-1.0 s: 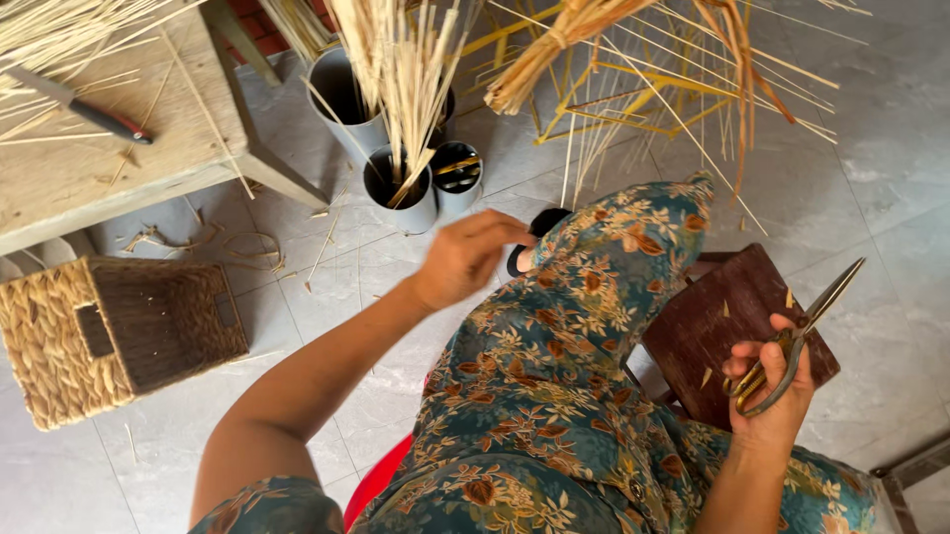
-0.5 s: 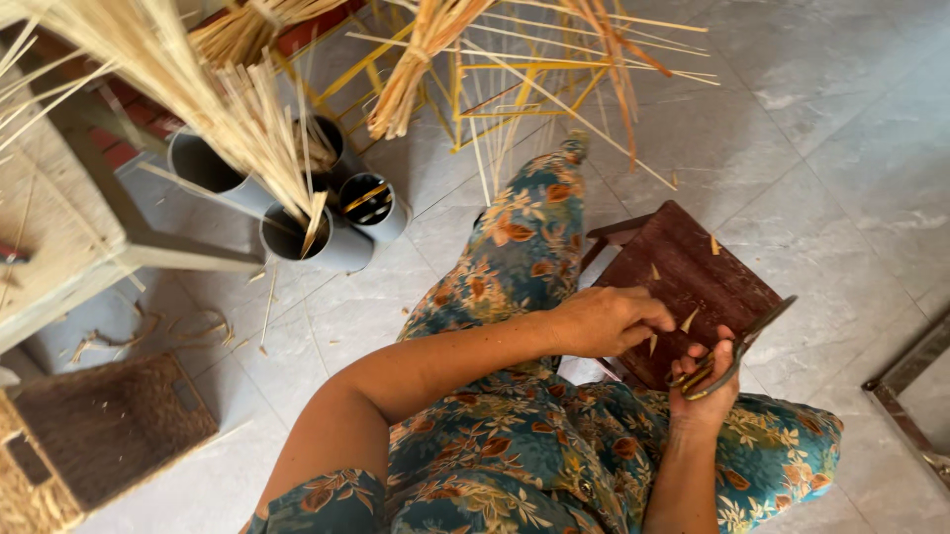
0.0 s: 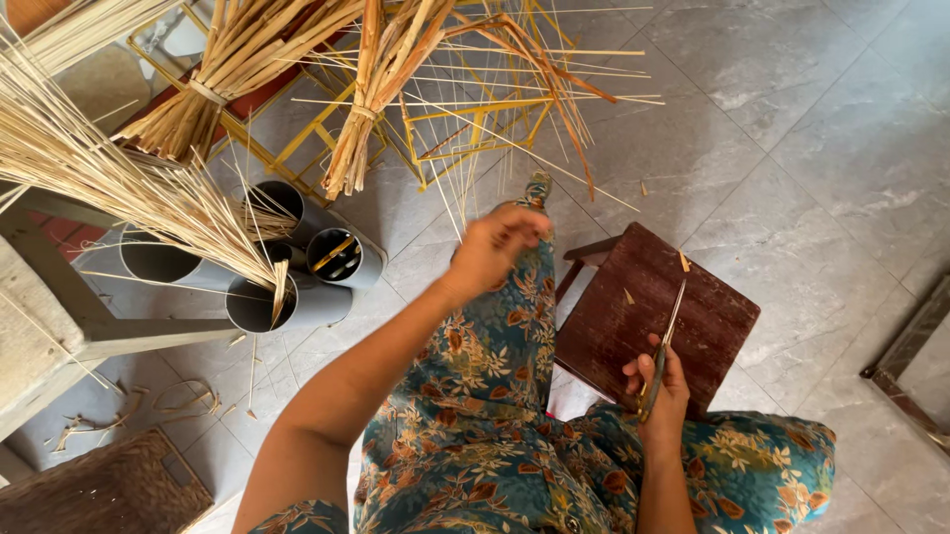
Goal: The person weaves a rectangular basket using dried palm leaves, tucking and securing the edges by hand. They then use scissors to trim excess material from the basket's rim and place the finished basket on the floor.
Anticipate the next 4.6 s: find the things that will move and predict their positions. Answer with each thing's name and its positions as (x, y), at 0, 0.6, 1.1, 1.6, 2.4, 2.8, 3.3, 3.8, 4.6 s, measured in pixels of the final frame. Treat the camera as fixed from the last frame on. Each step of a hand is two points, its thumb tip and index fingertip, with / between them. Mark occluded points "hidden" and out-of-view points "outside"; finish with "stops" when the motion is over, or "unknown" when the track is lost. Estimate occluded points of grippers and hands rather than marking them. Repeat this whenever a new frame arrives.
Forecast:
metal scissors: (662, 350) (656, 352) (647, 350) (648, 350) (529, 308) (423, 230) (408, 132) (426, 91) (441, 101)
tied bundle of orange-brown dried leaves: (386, 71) (415, 42) outside hidden hidden hidden hidden hidden hidden
left hand: (531, 233)/(546, 225) (396, 135)/(356, 114) (346, 9)/outside outside (554, 336)/(547, 336) (435, 241)/(448, 239) (428, 139)/(429, 139) (430, 99)/(408, 71) (445, 113)/(422, 65)
right hand: (644, 355)/(652, 336) (636, 357)/(649, 339) (630, 354)/(642, 335) (629, 356)/(643, 336) (525, 345)/(531, 308) (500, 364)/(506, 320) (495, 355)/(487, 336) (495, 344)/(488, 325) (508, 335)/(499, 318)

